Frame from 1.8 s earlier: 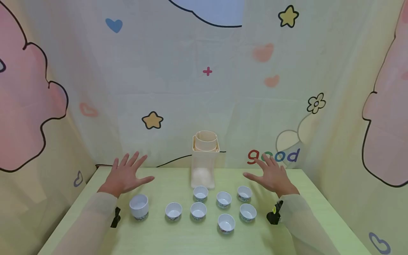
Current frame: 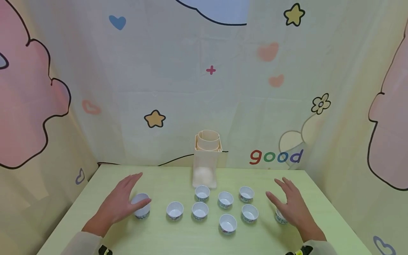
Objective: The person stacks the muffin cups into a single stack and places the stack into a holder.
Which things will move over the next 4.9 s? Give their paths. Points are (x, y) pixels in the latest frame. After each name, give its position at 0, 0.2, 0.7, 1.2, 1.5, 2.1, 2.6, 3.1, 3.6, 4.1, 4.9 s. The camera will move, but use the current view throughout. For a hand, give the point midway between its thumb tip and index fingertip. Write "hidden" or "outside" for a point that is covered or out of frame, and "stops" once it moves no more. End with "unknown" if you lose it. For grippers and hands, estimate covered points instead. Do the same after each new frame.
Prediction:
white patterned muffin cup: (280, 216) (280, 216) (280, 216) (280, 216) (284, 214) (283, 214) (284, 214) (284, 214) (281, 212) (275, 207) (255, 203)
left hand: (152, 182) (151, 184) (146, 188) (147, 191) (148, 196) stops
right hand: (268, 183) (271, 186) (280, 191) (282, 199) (281, 204) (280, 206) (279, 206) (279, 206) (276, 203) (270, 199) (253, 194)

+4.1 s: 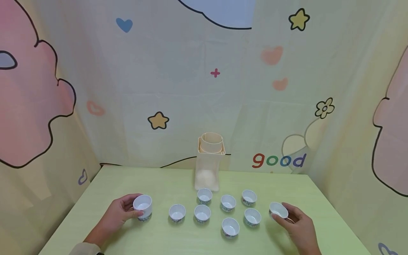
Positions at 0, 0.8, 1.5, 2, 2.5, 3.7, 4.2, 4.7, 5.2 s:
white patterned muffin cup: (279, 211) (258, 207) (235, 204) (218, 203) (201, 202) (170, 202) (160, 198) (151, 197) (146, 197)
right hand: (273, 203) (256, 198) (234, 196) (218, 197) (202, 195) (175, 194) (164, 192) (156, 190) (152, 190)

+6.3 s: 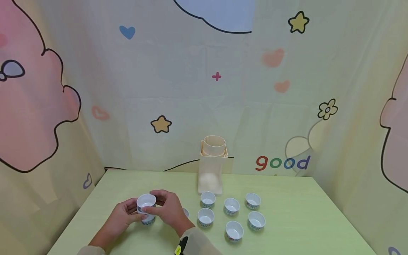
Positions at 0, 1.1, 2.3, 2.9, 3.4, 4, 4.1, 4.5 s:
right hand: (153, 195) (153, 199) (166, 197) (195, 196) (228, 199) (255, 202) (256, 203) (257, 207)

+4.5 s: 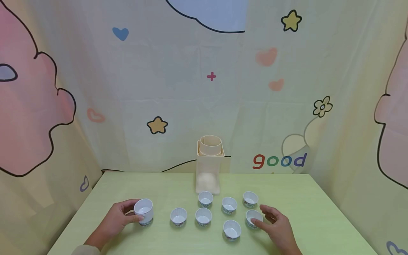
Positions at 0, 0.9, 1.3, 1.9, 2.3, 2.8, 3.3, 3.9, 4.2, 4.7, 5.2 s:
white patterned muffin cup: (254, 219) (254, 218) (254, 218) (255, 215) (251, 213) (240, 210) (227, 207) (211, 204) (203, 202) (189, 201) (176, 201)
right hand: (254, 206) (251, 211) (251, 210) (252, 207) (248, 204) (237, 202) (226, 201) (211, 197) (204, 196) (191, 195) (180, 194)

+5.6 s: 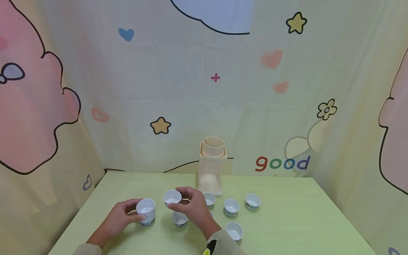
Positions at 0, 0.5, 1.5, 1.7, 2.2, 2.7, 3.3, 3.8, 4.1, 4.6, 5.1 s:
white patterned muffin cup: (172, 199) (163, 197) (147, 199) (146, 200) (145, 204) stops
right hand: (176, 192) (168, 190) (153, 193) (152, 193) (151, 197) (152, 200) (153, 200) (159, 201) (168, 200) (189, 196) (214, 195)

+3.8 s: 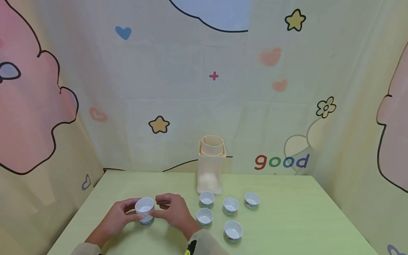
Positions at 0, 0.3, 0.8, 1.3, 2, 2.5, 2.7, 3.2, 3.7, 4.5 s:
right hand: (158, 200) (167, 199) (188, 196) (213, 194) (241, 187) (250, 188) (251, 189) (250, 192) stops

